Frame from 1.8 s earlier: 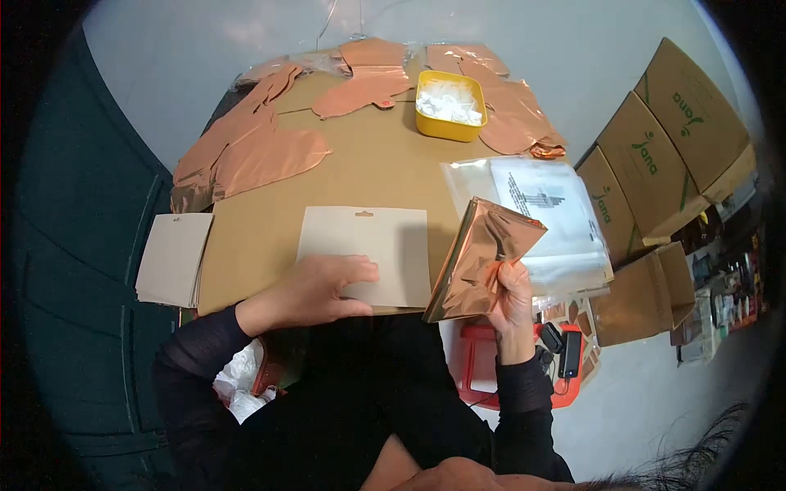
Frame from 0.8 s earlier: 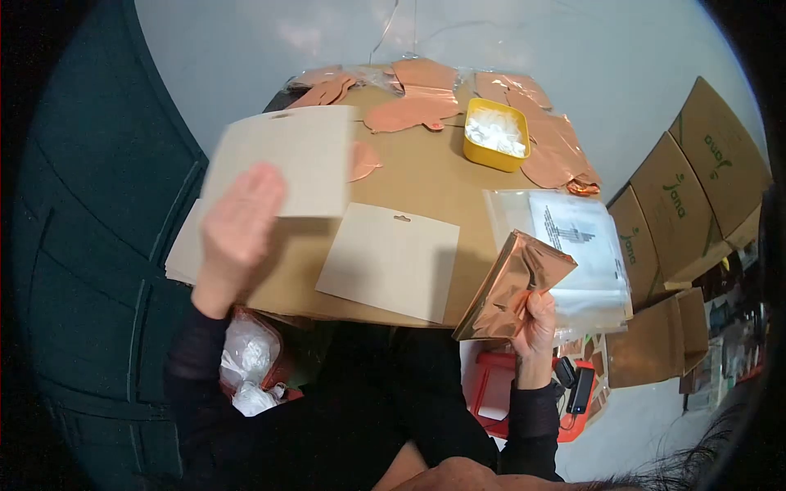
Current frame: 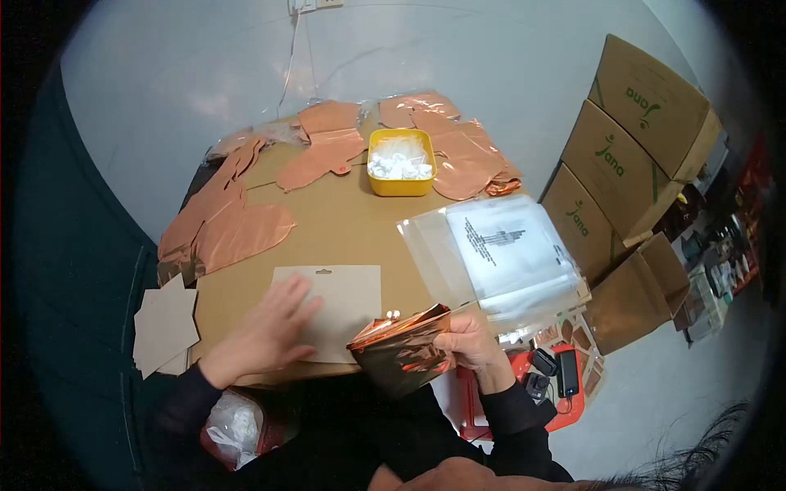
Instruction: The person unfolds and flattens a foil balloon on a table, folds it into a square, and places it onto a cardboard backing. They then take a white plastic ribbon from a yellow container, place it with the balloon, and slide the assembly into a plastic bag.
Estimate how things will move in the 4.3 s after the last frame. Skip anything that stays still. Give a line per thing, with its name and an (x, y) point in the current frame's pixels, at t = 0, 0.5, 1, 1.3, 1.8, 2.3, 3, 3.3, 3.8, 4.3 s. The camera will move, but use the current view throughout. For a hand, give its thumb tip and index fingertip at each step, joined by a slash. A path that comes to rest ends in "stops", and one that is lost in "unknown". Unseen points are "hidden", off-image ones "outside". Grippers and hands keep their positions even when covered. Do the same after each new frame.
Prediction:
folded rose-gold foil balloon: (400, 350) (399, 349) (397, 348) (398, 345) (399, 345) (410, 332) (392, 298) (334, 300) stops
small white ribbon coil: hidden hidden hidden hidden hidden (354, 183) (324, 310) hidden hidden hidden
left hand: (304, 348)/(314, 301) (357, 319)/(363, 279) (378, 167)/(379, 167) (390, 151)/(395, 151) (386, 166)/(376, 162) (351, 184)/(352, 185) (295, 322)/(293, 299) (277, 314)/(256, 271) (338, 337)/(319, 259) (344, 339)/(333, 269)
right hand: (434, 338)/(430, 345) (430, 337)/(417, 340) (431, 338)/(434, 348) (433, 336)/(432, 351) (434, 338)/(437, 353) (443, 324)/(443, 332) (414, 274)/(404, 277) (339, 273)/(343, 280) (328, 272)/(334, 266) (350, 294)/(346, 253)

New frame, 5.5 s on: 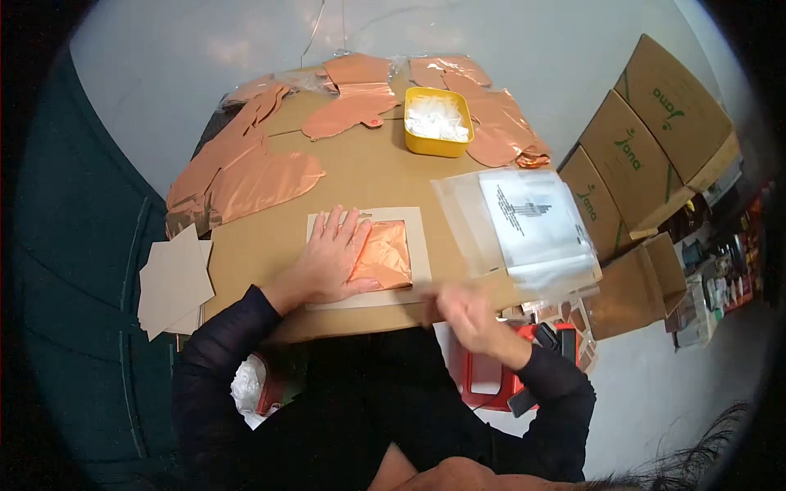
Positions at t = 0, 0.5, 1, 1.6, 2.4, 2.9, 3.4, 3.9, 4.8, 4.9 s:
folded rose-gold foil balloon: (371, 257) (416, 316) (429, 325) (631, 299) (552, 270) (547, 275) (542, 283) (513, 291) (511, 299) (512, 299)
cardboard backing card: (367, 257) (407, 313) (427, 310) (628, 291) (544, 260) (540, 269) (537, 275) (508, 285) (507, 292) (508, 292)
clear plastic bag with printed warning: (507, 227) (507, 227) (507, 227) (506, 227) (392, 273) (379, 260) (376, 257) (379, 257) (378, 257) (374, 261)
clear plastic bag with printed warning: hidden hidden hidden (537, 240) (409, 293) (399, 282) stops
left hand: (375, 285)/(363, 224) (411, 339)/(402, 284) (412, 308)/(402, 265) (452, 254)/(458, 223) (369, 306)/(383, 273) (389, 295)/(372, 256) (386, 287)/(371, 271) (386, 290)/(371, 276) (388, 284)/(380, 278) (389, 283)/(384, 278)
right hand: (430, 302)/(420, 297) (419, 347)/(409, 340) (451, 340)/(433, 336) (629, 333)/(629, 313) (566, 303)/(555, 278) (563, 307)/(552, 285) (559, 309)/(548, 291) (530, 314)/(523, 291) (535, 318)/(521, 293) (537, 317)/(522, 293)

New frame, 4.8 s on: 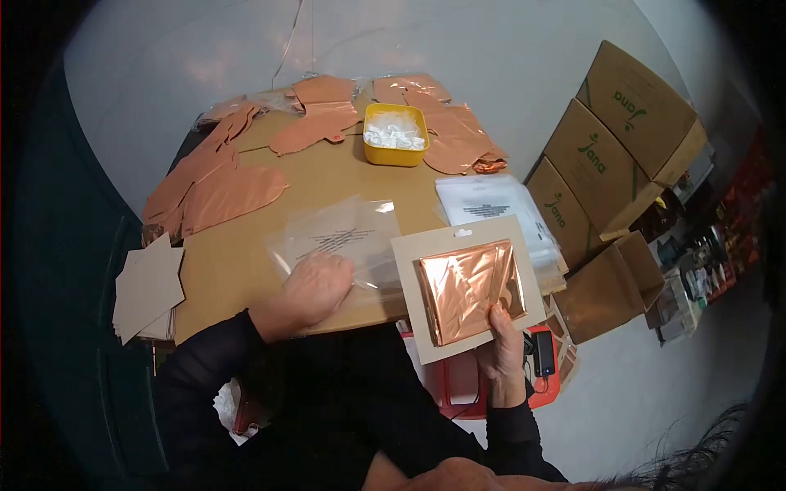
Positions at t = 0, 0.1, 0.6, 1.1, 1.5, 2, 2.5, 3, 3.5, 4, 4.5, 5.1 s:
folded rose-gold foil balloon: (470, 291) (470, 291) (476, 290) (420, 321) (404, 326) (402, 326) (394, 323) (368, 309) (337, 357) (345, 399) (347, 402) (333, 333)
cardboard backing card: (468, 287) (468, 287) (473, 286) (420, 317) (404, 323) (401, 323) (389, 319) (365, 299) (333, 350) (343, 384) (345, 384) (330, 327)
clear plastic bag with printed warning: (336, 257) (333, 260) (328, 267) (328, 271) (330, 271) (339, 275) (344, 280) (333, 262) (307, 308) (325, 349) (335, 382) (320, 341)
left hand: (347, 283)/(340, 277) (348, 282)/(343, 277) (351, 285)/(342, 283) (356, 280)/(349, 283) (360, 284)/(353, 286) (355, 306)/(350, 300) (351, 324)/(350, 316) (309, 294)/(314, 267) (287, 330)/(295, 307) (299, 370)/(310, 361) (311, 414)/(319, 407) (293, 351)/(309, 350)
right hand: (496, 306)/(481, 286) (498, 306)/(482, 285) (499, 306)/(488, 287) (450, 327)/(447, 310) (432, 327)/(426, 313) (425, 327)/(420, 309) (414, 329)/(408, 310) (398, 325)/(391, 306) (394, 380)/(384, 384) (377, 352)/(369, 328) (384, 396)/(374, 381) (422, 318)/(375, 344)

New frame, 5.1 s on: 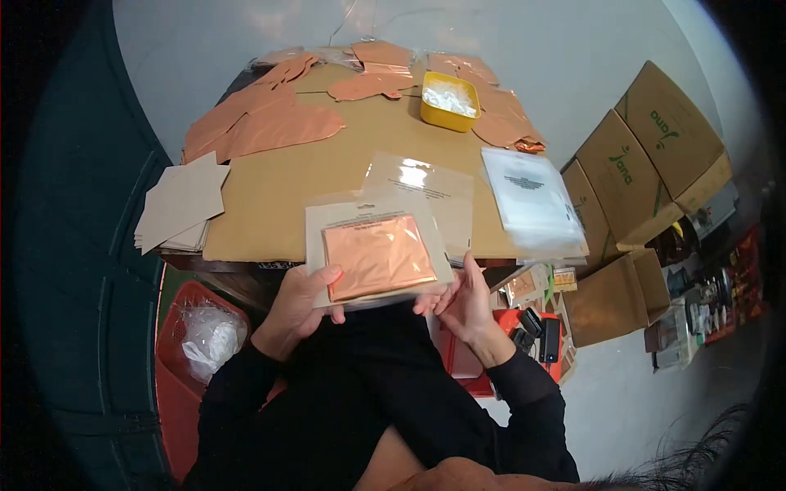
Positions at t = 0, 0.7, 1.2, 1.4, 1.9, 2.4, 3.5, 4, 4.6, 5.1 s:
folded rose-gold foil balloon: (378, 257) (375, 252) (374, 249) (373, 249) (372, 241) (417, 255) (413, 275) (431, 265) (428, 268) (403, 252)
cardboard backing card: (377, 250) (374, 244) (371, 240) (369, 239) (367, 230) (407, 252) (393, 273) (407, 262) (404, 265) (384, 245)
clear plastic bag with printed warning: (377, 249) (374, 244) (370, 237) (369, 236) (367, 229) (407, 253) (392, 272) (406, 261) (403, 264) (384, 245)
left hand: (336, 268)/(349, 272) (336, 297)/(323, 279) (390, 295)/(392, 257) (391, 295)/(391, 254) (388, 280)/(388, 242) (370, 268)/(368, 229) (324, 223)/(320, 238) (334, 263)/(337, 277) (340, 269)/(330, 281) (339, 212)/(322, 225)
right hand: (465, 255)/(416, 275) (411, 292)/(392, 303) (396, 292)/(385, 305) (397, 293)/(384, 305) (393, 291)/(378, 307) (449, 275)/(435, 282) (458, 283)/(437, 259) (471, 269)/(451, 243) (465, 272)/(444, 256) (446, 271)/(429, 279)

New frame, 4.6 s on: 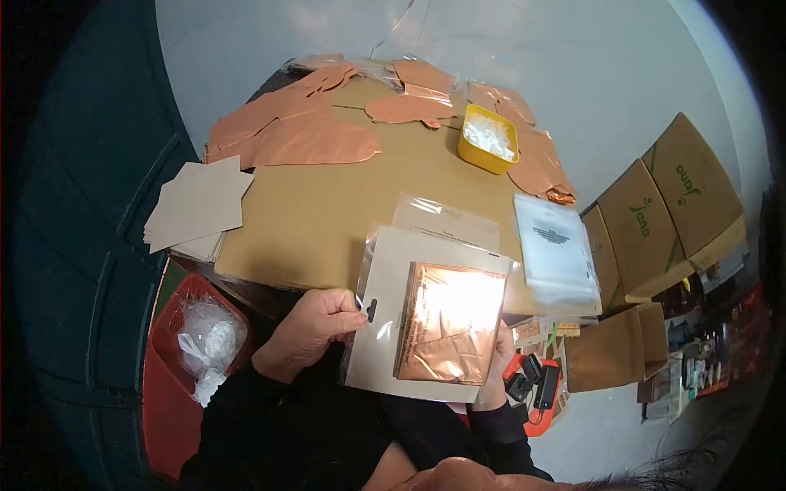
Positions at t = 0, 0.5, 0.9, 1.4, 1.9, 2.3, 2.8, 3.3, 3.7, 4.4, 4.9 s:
folded rose-gold foil balloon: (451, 323) (428, 304) (428, 289) (418, 275) (410, 271) (410, 269) (408, 275) (407, 276) (415, 282) (441, 306) (436, 324)
cardboard backing card: (427, 317) (410, 294) (415, 281) (411, 265) (404, 261) (405, 260) (404, 265) (402, 267) (409, 274) (421, 297) (415, 314)
clear plastic bag with printed warning: (426, 315) (410, 294) (415, 283) (411, 265) (404, 261) (405, 260) (404, 265) (402, 267) (408, 276) (421, 298) (415, 314)
left hand: (363, 315)/(351, 325) (369, 253)/(349, 265) (393, 226)/(382, 227) (419, 314)/(432, 288) (419, 315)/(429, 289) (421, 315)/(435, 287) (416, 316)/(435, 289) (411, 317)/(433, 285) (408, 282)/(414, 253) (386, 234)/(392, 248) (358, 301)/(357, 307)
right hand: (485, 328)/(467, 309) (467, 326)/(449, 330) (459, 318)/(440, 327) (431, 316)/(410, 323) (420, 318)/(405, 331) (417, 321)/(401, 333) (417, 321)/(400, 332) (415, 324)/(398, 337) (435, 318)/(417, 323) (482, 322)/(472, 327) (475, 315)/(459, 311)

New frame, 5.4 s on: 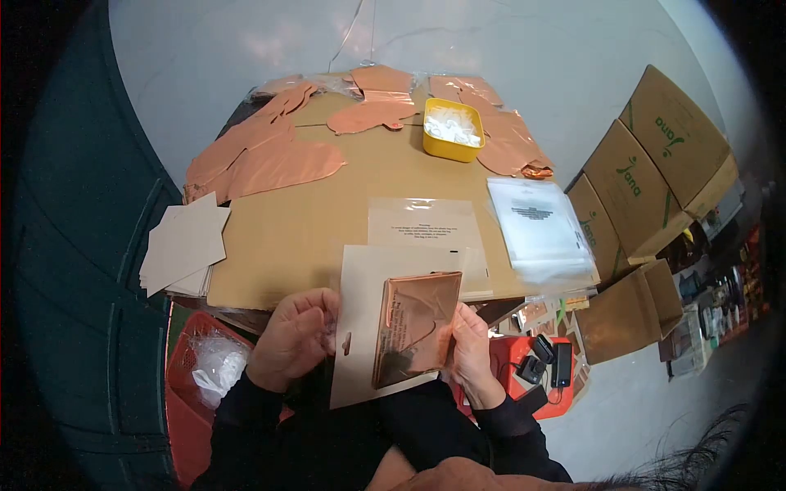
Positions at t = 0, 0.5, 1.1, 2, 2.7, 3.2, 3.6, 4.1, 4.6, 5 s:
folded rose-gold foil balloon: (418, 328) (419, 323) (409, 299) (385, 280) (392, 265) (372, 244) (364, 237) (389, 232) (412, 230) (415, 226)
cardboard backing card: (397, 322) (398, 314) (394, 290) (377, 270) (388, 255) (367, 236) (359, 230) (385, 224) (411, 222) (413, 217)
clear plastic bag with printed warning: (397, 322) (398, 314) (396, 292) (377, 271) (389, 259) (369, 240) (360, 234) (385, 227) (412, 226) (414, 220)
clear plastic bag with printed warning: (426, 248) (426, 248) (426, 248) (426, 248) (426, 248) (435, 247) (448, 244) (540, 220) (540, 225) (541, 218)
left hand: (327, 317)/(338, 309) (340, 309)/(350, 288) (344, 238)/(342, 221) (404, 321)/(417, 287) (394, 302)/(402, 268) (372, 278)/(375, 244) (376, 285)/(367, 242) (402, 282)/(396, 240) (414, 273)/(419, 235) (383, 244)/(381, 210)
right hand: (455, 306)/(438, 309) (458, 306)/(441, 308) (454, 307)/(440, 318) (417, 320)/(403, 337) (425, 325)/(418, 327) (460, 305)/(465, 267) (504, 278)/(498, 259) (587, 234)/(581, 222) (567, 273)/(566, 245) (556, 244)/(560, 220)

